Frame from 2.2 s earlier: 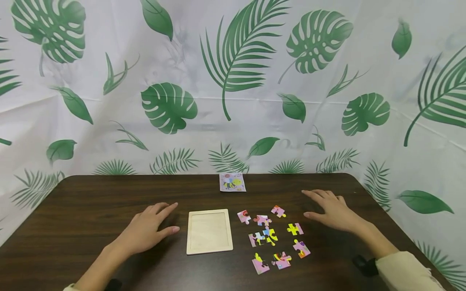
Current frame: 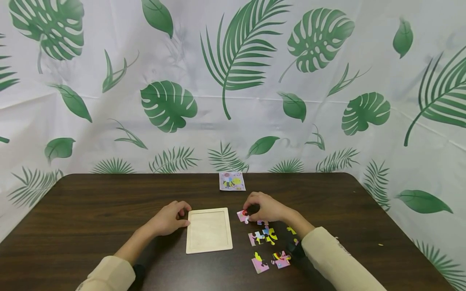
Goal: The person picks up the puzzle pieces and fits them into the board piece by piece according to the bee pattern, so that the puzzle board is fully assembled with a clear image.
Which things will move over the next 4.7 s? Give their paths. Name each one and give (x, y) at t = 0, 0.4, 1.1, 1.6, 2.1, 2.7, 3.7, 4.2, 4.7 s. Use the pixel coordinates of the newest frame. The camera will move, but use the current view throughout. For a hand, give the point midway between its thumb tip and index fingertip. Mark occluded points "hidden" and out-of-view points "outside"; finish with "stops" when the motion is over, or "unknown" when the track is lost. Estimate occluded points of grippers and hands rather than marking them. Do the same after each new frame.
pink corner puzzle piece with red flower part: (243, 216) (242, 215) (243, 215) (242, 213) (230, 212) (208, 219) (199, 220) stops
right hand: (248, 215) (248, 215) (249, 216) (248, 215) (237, 213) (215, 220) (204, 220) stops

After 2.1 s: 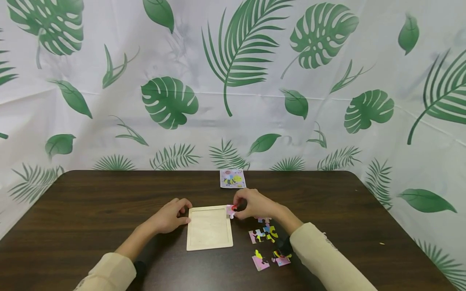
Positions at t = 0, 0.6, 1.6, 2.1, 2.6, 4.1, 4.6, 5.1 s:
pink corner puzzle piece with red flower part: (231, 210) (209, 217) (199, 217) stops
right hand: (237, 211) (215, 217) (205, 218) (203, 217) (203, 217) (222, 210) (254, 209) (269, 213)

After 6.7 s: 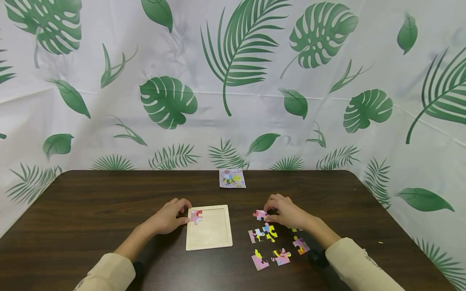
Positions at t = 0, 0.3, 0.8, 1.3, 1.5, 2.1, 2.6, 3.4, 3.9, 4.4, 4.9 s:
pink edge puzzle piece with red tab: (261, 215) (260, 214) (260, 214) (260, 214) (259, 212) (254, 209) (237, 209) (214, 214) (207, 215) stops
right hand: (267, 217) (267, 217) (267, 216) (266, 217) (266, 216) (259, 211) (242, 210) (219, 217) (214, 219) stops

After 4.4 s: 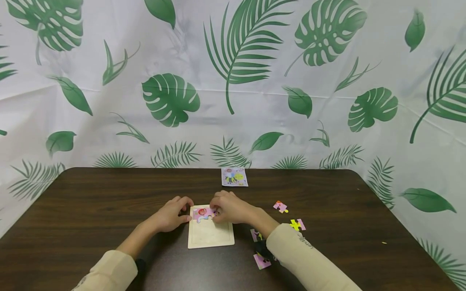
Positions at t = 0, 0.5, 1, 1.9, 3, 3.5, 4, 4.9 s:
right hand: (214, 216) (213, 214) (212, 215) (221, 209) (278, 202) (284, 203) (283, 206) (282, 207)

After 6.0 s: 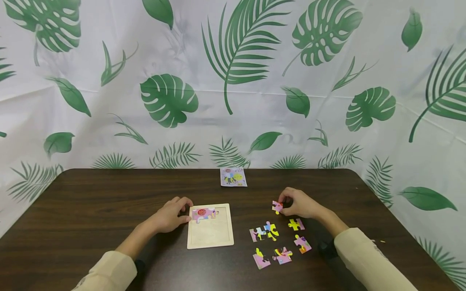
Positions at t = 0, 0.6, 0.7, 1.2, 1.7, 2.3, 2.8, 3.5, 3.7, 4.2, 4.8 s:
pink corner puzzle piece with small yellow tab: (277, 206) (278, 206) (278, 206) (271, 201) (250, 201) (227, 211) (221, 213) stops
right hand: (282, 208) (283, 208) (283, 208) (276, 203) (255, 202) (232, 211) (225, 214) stops

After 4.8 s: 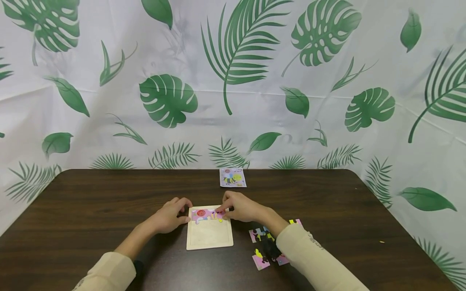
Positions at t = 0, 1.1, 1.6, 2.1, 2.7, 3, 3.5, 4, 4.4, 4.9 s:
right hand: (221, 214) (227, 212) (237, 214) (254, 223) (260, 236) (260, 237) (260, 237) (259, 236) (260, 234) (260, 232)

